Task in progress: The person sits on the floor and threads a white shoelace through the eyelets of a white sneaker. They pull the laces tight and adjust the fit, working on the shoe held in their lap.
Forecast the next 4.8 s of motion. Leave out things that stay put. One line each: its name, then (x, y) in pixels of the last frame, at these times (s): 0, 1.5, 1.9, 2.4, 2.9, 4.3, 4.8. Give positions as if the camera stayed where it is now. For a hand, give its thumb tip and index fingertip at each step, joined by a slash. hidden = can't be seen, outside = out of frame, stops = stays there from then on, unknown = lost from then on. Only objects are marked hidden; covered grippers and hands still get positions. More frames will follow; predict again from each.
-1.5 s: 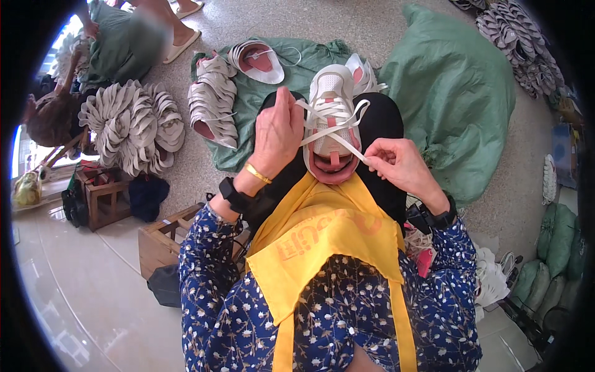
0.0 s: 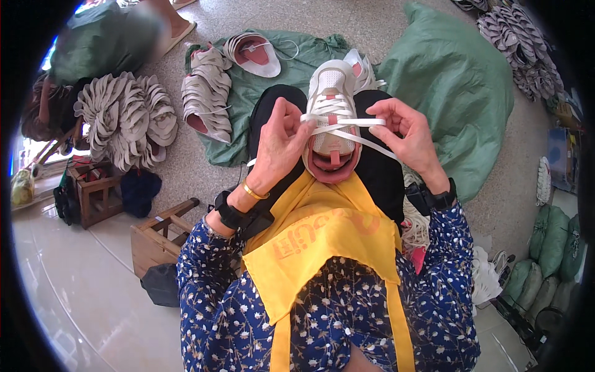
left hand: (309, 120)/(299, 118) (298, 113)/(296, 121) (300, 125)/(290, 127) (296, 139)/(288, 134) (290, 132)/(282, 132) (272, 136)/(266, 133) (247, 152)/(241, 152)
right hand: (374, 128)/(371, 111) (372, 121)/(360, 112) (380, 143)/(383, 132) (385, 142)/(385, 133) (389, 147)/(388, 139) (414, 131)/(414, 126) (427, 136)/(426, 130)

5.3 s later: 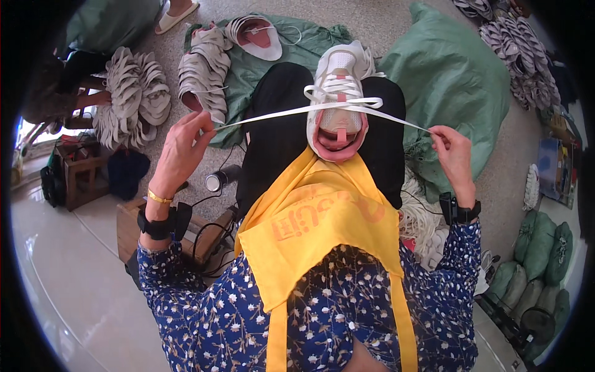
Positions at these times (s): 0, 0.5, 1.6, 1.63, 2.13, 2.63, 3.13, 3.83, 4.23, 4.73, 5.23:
white shoelace: (338, 100) (344, 96) (341, 87) stops
left hand: (211, 131)/(206, 129) (262, 18)/(256, 22) (304, 112)/(299, 113) (304, 113)/(299, 113) (305, 107)/(298, 108) (305, 109)/(301, 108) (309, 110)/(304, 109) (313, 112)/(306, 109) (319, 119)/(308, 111) (312, 111)/(309, 101) (313, 111)/(309, 103)
right hand: (435, 133)/(433, 130) (437, 85)/(433, 89) (373, 111)/(376, 107) (373, 110)/(377, 106) (371, 113)/(369, 109) (373, 114)/(373, 112) (373, 113)/(373, 112) (370, 114)/(372, 114) (374, 114)/(389, 112) (372, 118)/(369, 111) (329, 152)/(336, 150)

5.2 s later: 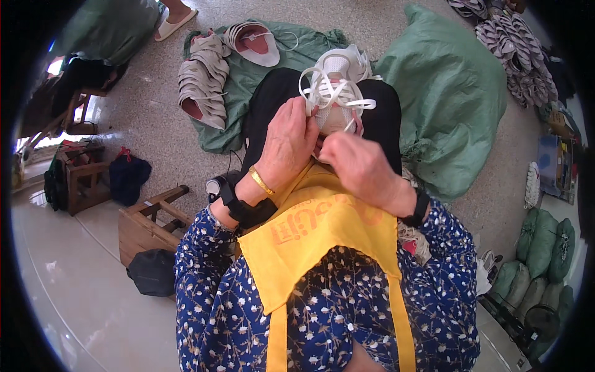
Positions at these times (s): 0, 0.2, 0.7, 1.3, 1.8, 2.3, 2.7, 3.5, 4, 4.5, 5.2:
white and pink sneaker upper: (336, 102) (336, 104) (334, 102) (336, 108) (336, 106) (334, 105) (334, 105) (330, 98) (332, 95) (331, 92) (307, 87)
white shoelace: (334, 94) (335, 96) (334, 95) (337, 102) (338, 105) (335, 106) (336, 105) (326, 100) (324, 91) (325, 89) (285, 62)
left hand: (311, 118)/(308, 111) (312, 120)/(306, 113) (314, 118)/(307, 113) (317, 118)/(308, 117) (313, 107)/(303, 112) (307, 106)/(301, 111) (304, 107)/(299, 112) (329, 163)/(325, 151) (329, 153)/(327, 138) (324, 152)/(326, 136) (292, 128)/(281, 111)
right hand: (327, 156)/(333, 154) (326, 150)/(328, 145) (333, 124)/(336, 125) (374, 121)/(371, 124) (373, 118)/(376, 117) (371, 136)/(372, 130) (381, 112)/(383, 104) (359, 115)/(361, 105) (352, 105)/(356, 98) (367, 118)/(373, 100) (350, 132)/(356, 120)

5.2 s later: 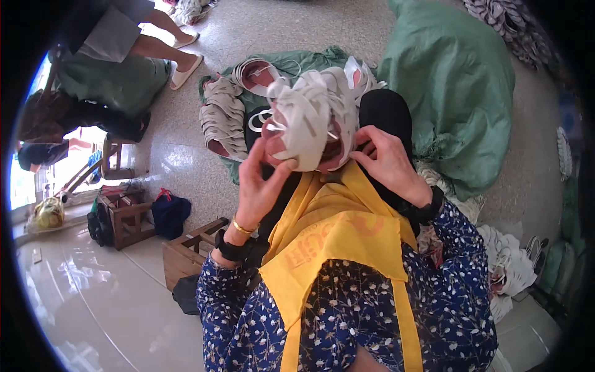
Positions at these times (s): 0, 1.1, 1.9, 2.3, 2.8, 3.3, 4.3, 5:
white and pink sneaker upper: (299, 121) (297, 116) (263, 127) (249, 110) (314, 69) (373, 87) (382, 92) (359, 99)
white shoelace: (272, 102) (259, 99) (235, 90) (208, 82) hidden hidden hidden hidden
stack of white sneaker uppers: (340, 135) (337, 136) (329, 144) (326, 149) (345, 188) (345, 188) (345, 188) (333, 169)
left hand: (293, 163)/(282, 148) (282, 153)/(271, 126) (246, 134)/(238, 114) (235, 122)/(229, 105) (295, 82)/(298, 75) (285, 120)/(286, 125) (287, 132)/(287, 138) (322, 156)/(309, 147)
right hand: (356, 153)/(360, 139) (360, 138)/(358, 124) (327, 173)/(312, 153) (332, 128)/(324, 104) (323, 93)/(321, 55) (371, 117)/(367, 105) (382, 117)/(376, 111) (349, 150)/(355, 136)

